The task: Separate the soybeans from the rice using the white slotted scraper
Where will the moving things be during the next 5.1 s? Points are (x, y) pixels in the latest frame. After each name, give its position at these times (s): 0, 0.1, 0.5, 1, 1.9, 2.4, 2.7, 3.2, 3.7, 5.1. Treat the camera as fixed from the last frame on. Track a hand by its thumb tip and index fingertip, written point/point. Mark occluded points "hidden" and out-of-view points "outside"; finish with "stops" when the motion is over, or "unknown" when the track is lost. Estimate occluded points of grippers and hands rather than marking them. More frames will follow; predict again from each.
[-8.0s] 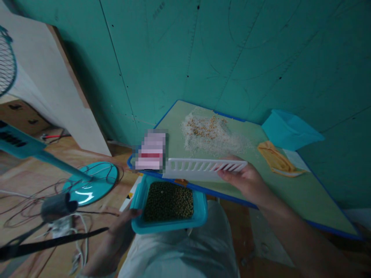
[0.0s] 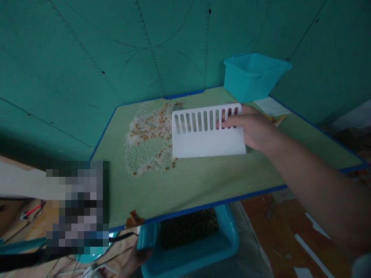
white slotted scraper: (208, 133) (208, 133) (202, 138) (197, 142) (197, 135) (197, 140) (196, 143) (191, 150) (183, 177) (199, 127)
right hand: (220, 125)/(220, 119) (220, 126)/(221, 120) (215, 131)/(214, 125) (211, 134)/(213, 128) (211, 130)/(210, 123) (210, 133)/(209, 126) (209, 135)/(208, 128) (203, 140)/(202, 133) (199, 167)/(193, 155) (219, 121)/(214, 110)

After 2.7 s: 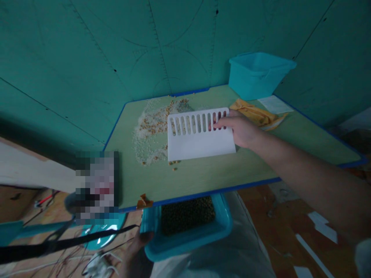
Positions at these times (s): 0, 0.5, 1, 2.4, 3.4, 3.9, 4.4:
white slotted scraper: (201, 135) (196, 141) (188, 164) (204, 120) (206, 117) (194, 161) (167, 175)
right hand: (213, 128)/(211, 122) (207, 133)/(206, 126) (203, 155)/(197, 146) (222, 115)/(218, 105) (221, 114)/(224, 105) (210, 152)/(210, 152) (193, 155)/(181, 162)

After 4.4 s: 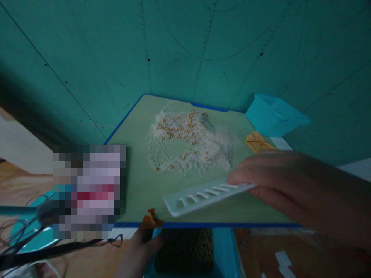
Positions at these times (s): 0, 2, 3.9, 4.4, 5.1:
white slotted scraper: (206, 196) (220, 148) (261, 195) (242, 170) (245, 179)
teal plastic tub of beans: (190, 255) (189, 262) stops
left hand: (164, 228)/(166, 217) (162, 236)/(164, 228) (163, 239)/(161, 230) (164, 237)/(161, 224) (162, 236)/(160, 224)
right hand: (247, 185)/(225, 187) (250, 131)/(237, 133) (276, 180)/(264, 174) (254, 159)/(246, 154) (255, 165)/(245, 159)

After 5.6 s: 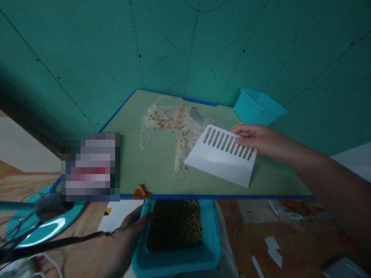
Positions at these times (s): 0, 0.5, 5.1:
white slotted scraper: (224, 155) (221, 162) (205, 153)
right hand: (233, 143)/(228, 140) (229, 148)/(222, 145) (212, 137)/(209, 135)

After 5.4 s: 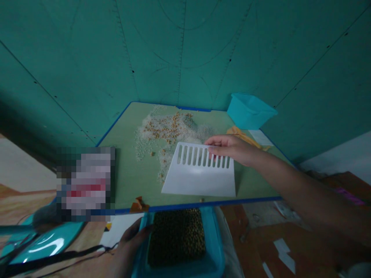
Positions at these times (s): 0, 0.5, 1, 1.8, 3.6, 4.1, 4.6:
white slotted scraper: (201, 170) (192, 169) (197, 136) (197, 155) hidden (209, 132) (187, 130)
teal plastic tub of beans: (178, 242) (179, 246) (180, 248) (173, 250) (174, 249) (173, 248) (171, 248)
left hand: (150, 223)/(149, 217) (152, 224)/(152, 218) (154, 236)/(153, 224) (146, 230)/(144, 221) (149, 229)/(147, 218) stops
right hand: (206, 152)/(203, 151) (202, 148)/(200, 145) (215, 125)/(215, 123) (204, 135)/(204, 134) unknown

